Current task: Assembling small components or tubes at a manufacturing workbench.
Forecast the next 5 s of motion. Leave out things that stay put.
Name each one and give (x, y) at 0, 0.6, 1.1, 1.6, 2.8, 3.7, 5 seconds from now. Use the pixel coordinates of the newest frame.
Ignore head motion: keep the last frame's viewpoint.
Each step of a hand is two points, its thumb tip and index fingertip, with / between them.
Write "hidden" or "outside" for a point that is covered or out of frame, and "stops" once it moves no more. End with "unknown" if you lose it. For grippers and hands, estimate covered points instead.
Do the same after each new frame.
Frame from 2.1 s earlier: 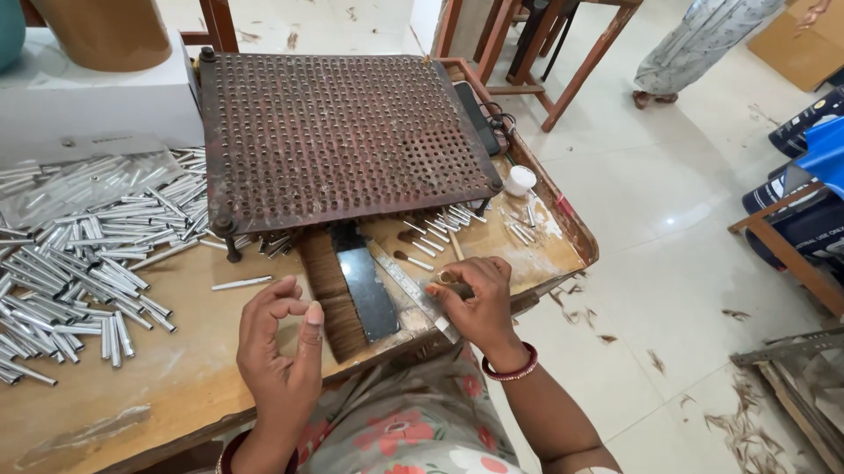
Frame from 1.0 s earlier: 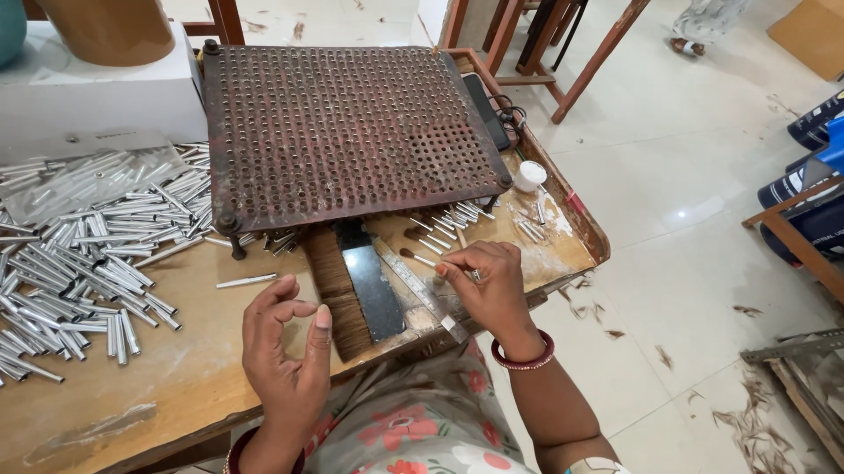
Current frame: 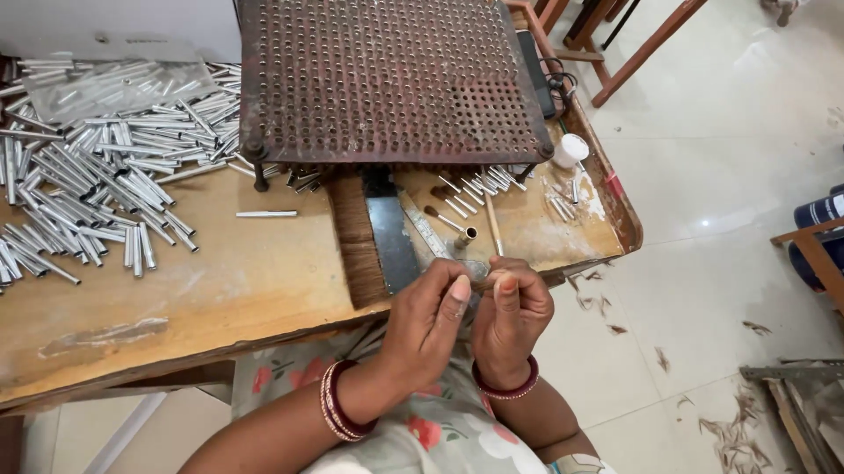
wooden stick with metal tips: (493, 224) (493, 224) (493, 224) (493, 224) (493, 224) (493, 224) (458, 292)
silver ferrule tube: hidden hidden hidden hidden (425, 312) (414, 313) (359, 264)
tuft of brown bristles: (480, 283) (456, 297) (480, 289) (473, 296) (439, 311) (429, 310) hidden
left hand: (463, 282)/(467, 281) (448, 292)/(449, 305) (200, 166)/(210, 159) (211, 177)/(194, 186) (415, 316)/(419, 300) (414, 320)/(406, 308) (358, 273)/(363, 258)
right hand: (509, 283)/(496, 283) (458, 297)/(470, 290) (498, 285)/(499, 276) (481, 301)/(484, 295) (447, 312)/(443, 305) (450, 371)/(436, 283) (484, 306)/(492, 292)

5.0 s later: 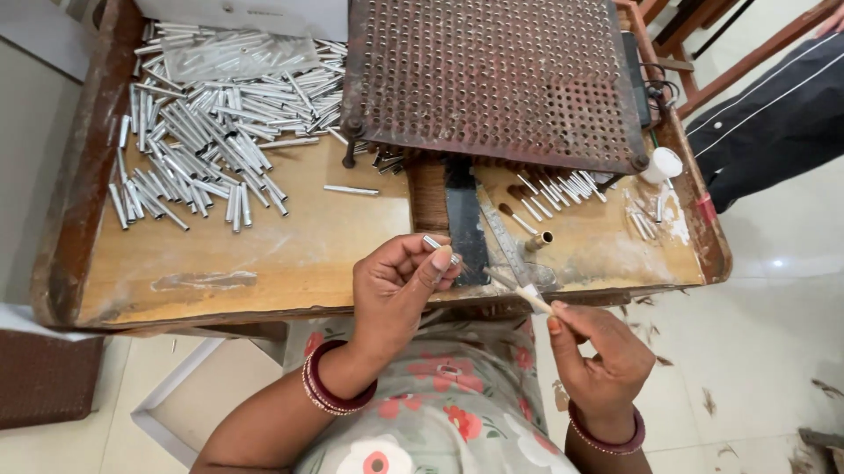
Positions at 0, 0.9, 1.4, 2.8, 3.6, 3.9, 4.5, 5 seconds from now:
wooden stick with metal tips: (525, 294) (562, 250) stops
silver ferrule tube: (439, 249) (491, 294) (500, 320) (482, 301) (543, 304) (558, 317) (545, 326) (546, 323)
tuft of brown bristles: hidden hidden hidden hidden (536, 285) (551, 305) (537, 312) (540, 313)
left hand: (438, 257)/(443, 244) (493, 301)/(496, 290) (481, 305)/(487, 304) (484, 307)/(477, 304) (480, 282)/(480, 267) (500, 322)/(496, 310) (504, 363)/(485, 345) (509, 367)/(487, 339)
right hand: (556, 312)/(567, 300) (534, 305)/(541, 280) (502, 331)/(509, 314) (491, 365)/(496, 353) (541, 323)/(556, 313) (559, 328)/(568, 320) (554, 338)/(551, 324) (553, 335)/(551, 319)

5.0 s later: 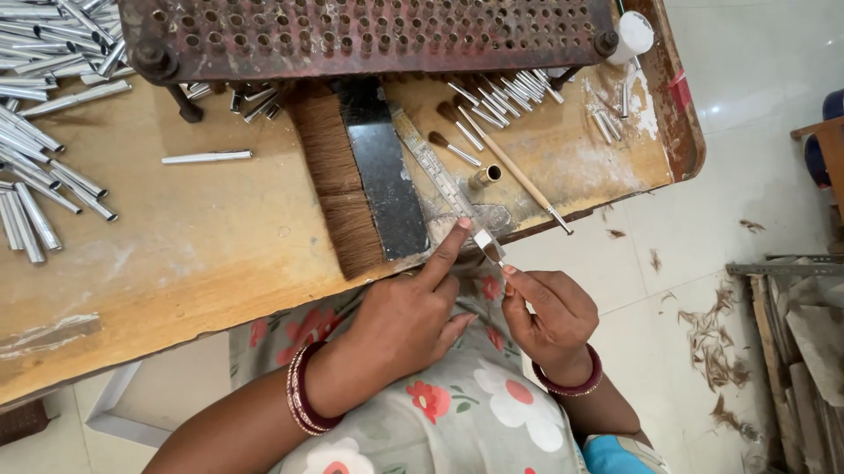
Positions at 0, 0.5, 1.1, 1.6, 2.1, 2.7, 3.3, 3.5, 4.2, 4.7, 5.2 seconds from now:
small brass cylinder cup: (484, 178) (484, 178) (484, 178) (484, 178) (484, 178) (484, 178) (494, 184) (497, 186) (511, 193) (521, 203) (513, 197)
tuft of brown bristles: hidden hidden hidden (346, 259) (410, 262) (453, 285) (498, 184) (498, 184) (500, 185) (511, 194) (502, 187)
clear flat plate: hidden (279, 251) (267, 246) (275, 222) (267, 227) stops
left hand: (468, 323)/(440, 296) (353, 288)/(335, 252) (317, 297)/(255, 204) (343, 281)/(329, 250) (356, 283)/(336, 256) (439, 291)/(430, 296) (474, 195)/(500, 120) (474, 193)/(502, 123) (311, 205)/(297, 201) (282, 215)/(301, 230) (304, 206)/(289, 194)
right hand: (514, 282)/(511, 268) (513, 198)/(524, 177) (386, 274)/(387, 260) (362, 252)/(369, 245) (422, 266)/(431, 250) (471, 286)/(476, 265) (511, 173)/(509, 174) (504, 183)/(502, 171) (487, 201)/(506, 172) (480, 205)/(504, 185) (474, 205)/(504, 192)

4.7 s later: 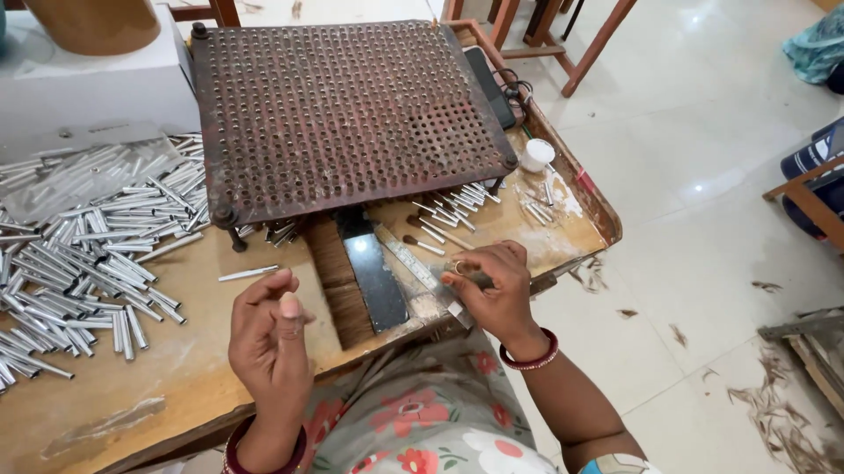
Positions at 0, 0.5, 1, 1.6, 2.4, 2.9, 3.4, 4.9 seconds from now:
small brass cylinder cup: (468, 273) (462, 269) (459, 266) (429, 266) stops
tuft of brown bristles: (460, 267) (455, 265) (455, 262) (463, 276) (445, 323) (469, 299) (447, 308) (430, 322)
left hand: (292, 303)/(306, 314) (308, 297)/(297, 290) (313, 299)/(299, 293) (375, 313)/(360, 285) (431, 318)/(432, 329) (174, 242)/(169, 237) (174, 243)/(164, 237) (396, 335)/(403, 316)
right hand: (440, 280)/(453, 262) (438, 282)/(458, 268) (437, 279)/(457, 262) (472, 267)/(471, 266) (445, 334)/(452, 311) (476, 292)/(479, 280) (452, 306)/(455, 297) (445, 315)/(440, 311)

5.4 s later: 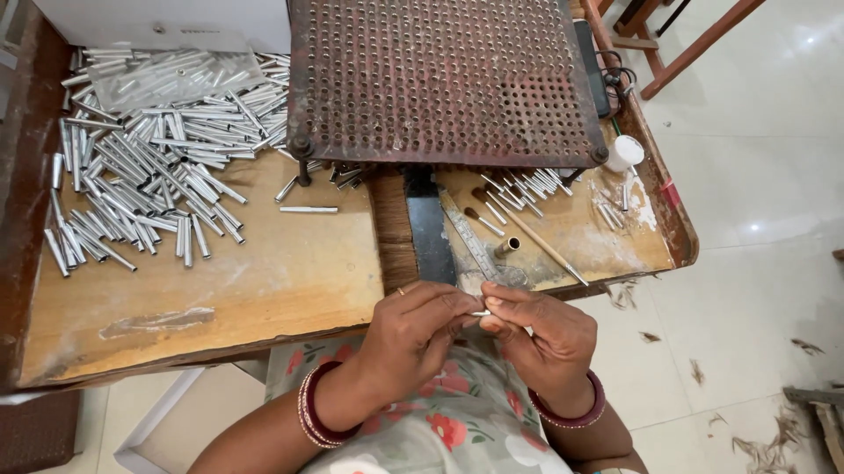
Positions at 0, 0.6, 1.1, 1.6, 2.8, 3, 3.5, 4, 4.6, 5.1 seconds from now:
wooden stick with metal tips: (538, 240) (538, 240) (538, 240) (538, 240) (483, 293) (528, 239) (508, 233) stops
silver ferrule tube: (480, 313) (467, 312) (481, 329) (463, 287) (415, 259) (415, 264) (481, 321) (466, 330) (463, 313) (481, 327)
tuft of brown bristles: (491, 309) (485, 311) hidden hidden (395, 247) (393, 253) hidden hidden (458, 296) (488, 304)
left hand: (461, 320)/(474, 304) (462, 320)/(461, 304) (466, 335)/(475, 320) (460, 297)/(465, 279) (416, 267)/(418, 264) (416, 272)/(419, 271) (461, 320)/(470, 303) (445, 309)/(450, 309) (457, 317)/(460, 309) (486, 340)/(477, 336)
right hand: (486, 320)/(493, 303) (497, 373)/(503, 288) (488, 347)/(494, 305) (476, 304)/(483, 292) (503, 307)/(515, 300) (540, 265)/(546, 253) (480, 330)/(483, 307) (466, 339)/(475, 322) (466, 329)/(480, 318) (483, 352)/(498, 337)

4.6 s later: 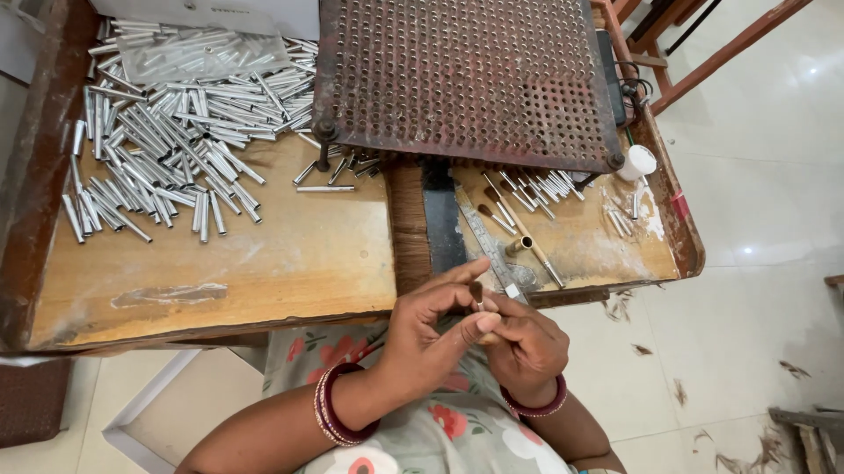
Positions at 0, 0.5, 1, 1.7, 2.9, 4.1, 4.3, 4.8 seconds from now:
silver ferrule tube: (480, 307) (495, 323) (533, 325) hidden hidden hidden hidden hidden
tuft of brown bristles: (476, 290) (502, 301) (522, 309) hidden hidden hidden hidden hidden
tuft of brown bristles: hidden hidden hidden hidden (411, 273) (472, 292) (499, 297) (540, 265)
left hand: (477, 310)/(478, 303) (502, 335)/(491, 331) (495, 376)/(484, 342) (421, 289)/(417, 262) (407, 292)/(402, 267) (455, 288)/(449, 297) (479, 290)/(472, 299) (498, 277)/(491, 270)
right hand: (481, 324)/(495, 314) (494, 348)/(510, 334) (543, 335)/(541, 323) (565, 227)/(569, 206) (422, 277)/(426, 270) (535, 296)/(536, 290) (538, 283)/(571, 250) (558, 272)/(554, 271)

